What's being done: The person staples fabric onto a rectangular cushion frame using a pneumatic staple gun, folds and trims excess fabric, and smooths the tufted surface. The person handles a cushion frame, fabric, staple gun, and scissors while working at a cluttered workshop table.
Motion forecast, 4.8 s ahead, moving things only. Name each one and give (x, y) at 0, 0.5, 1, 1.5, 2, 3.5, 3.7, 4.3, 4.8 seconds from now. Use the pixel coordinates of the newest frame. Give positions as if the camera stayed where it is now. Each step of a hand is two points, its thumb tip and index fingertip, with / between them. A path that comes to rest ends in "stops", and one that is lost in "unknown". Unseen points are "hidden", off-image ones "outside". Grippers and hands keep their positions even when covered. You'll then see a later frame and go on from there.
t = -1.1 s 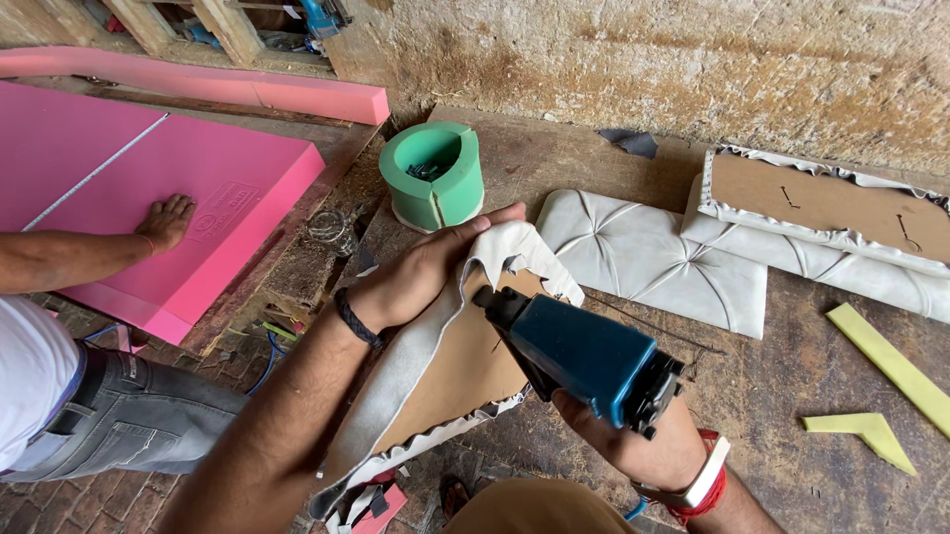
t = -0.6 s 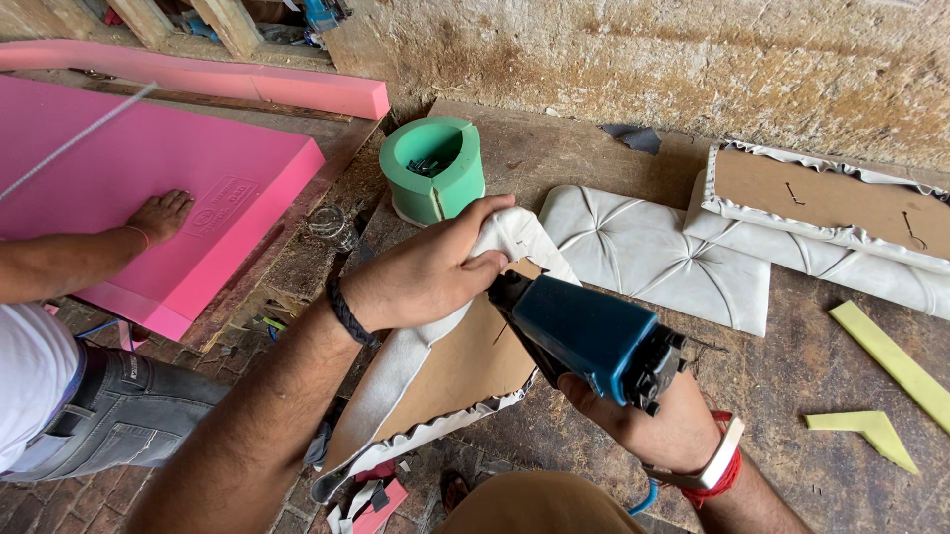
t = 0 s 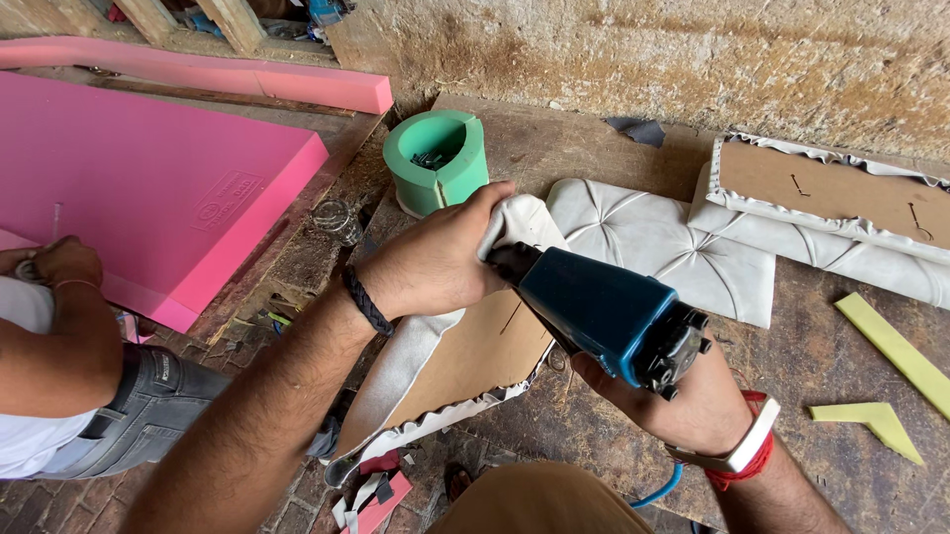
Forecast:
blue pneumatic staple gun: (597, 314) (609, 322) (625, 322) (692, 338) (730, 398) (790, 395) (794, 398) (792, 404) (766, 404)
white cushion panel with brown board backing: (453, 349) (456, 344) (451, 340) (405, 294) (458, 383) stops
left hand: (519, 279)/(512, 181) (523, 292)/(525, 176) (506, 283)/(514, 189) (350, 231)/(344, 216) (375, 364)/(364, 351) (732, 445)/(743, 395) (735, 461)/(746, 403) (730, 487)/(745, 430) (680, 423)/(676, 430)
right hand: (582, 374)/(584, 327) (598, 386)/(603, 334) (591, 377)/(597, 344) (670, 371)/(649, 323) (741, 405)/(718, 370) (801, 407)/(778, 383) (806, 411)/(785, 386) (804, 418)/(793, 437) (795, 413)/(772, 385)

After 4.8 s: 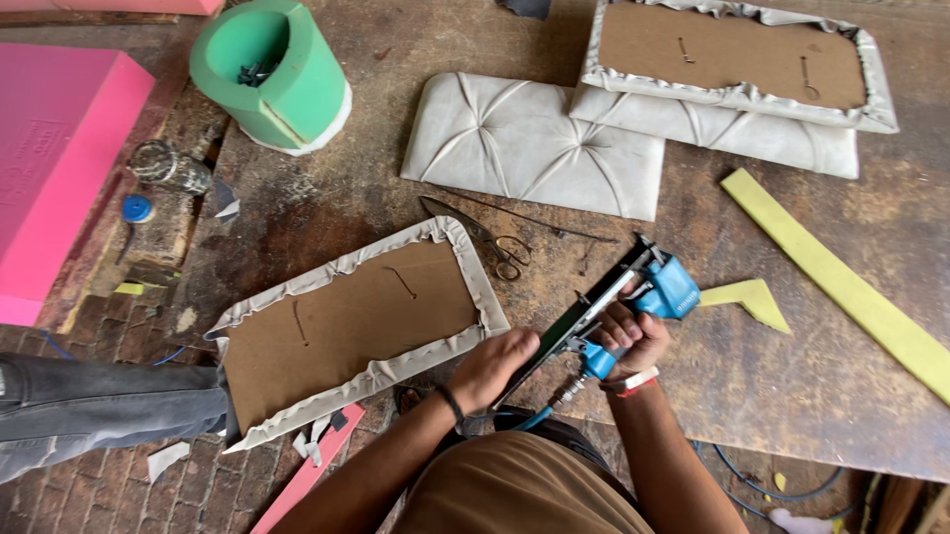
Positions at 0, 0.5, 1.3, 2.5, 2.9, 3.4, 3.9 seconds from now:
blue pneumatic staple gun: (620, 311) (683, 382) (557, 264) (392, 259) (399, 272) (418, 299) (438, 317)
strip of metal staples: hidden hidden hidden hidden hidden (247, 80) (269, 66)
left hand: (535, 345)/(540, 348) (566, 248)/(560, 239) (279, 520)/(277, 514) (283, 92)/(282, 92) (272, 92)/(268, 83) (260, 82)/(257, 72) (270, 87)/(263, 82)
right hand: (648, 316)/(627, 290) (701, 395)/(684, 362) (572, 260)/(547, 241) (405, 261)/(395, 241) (408, 276)/(397, 253) (426, 306)/(416, 282) (442, 325)/(438, 297)

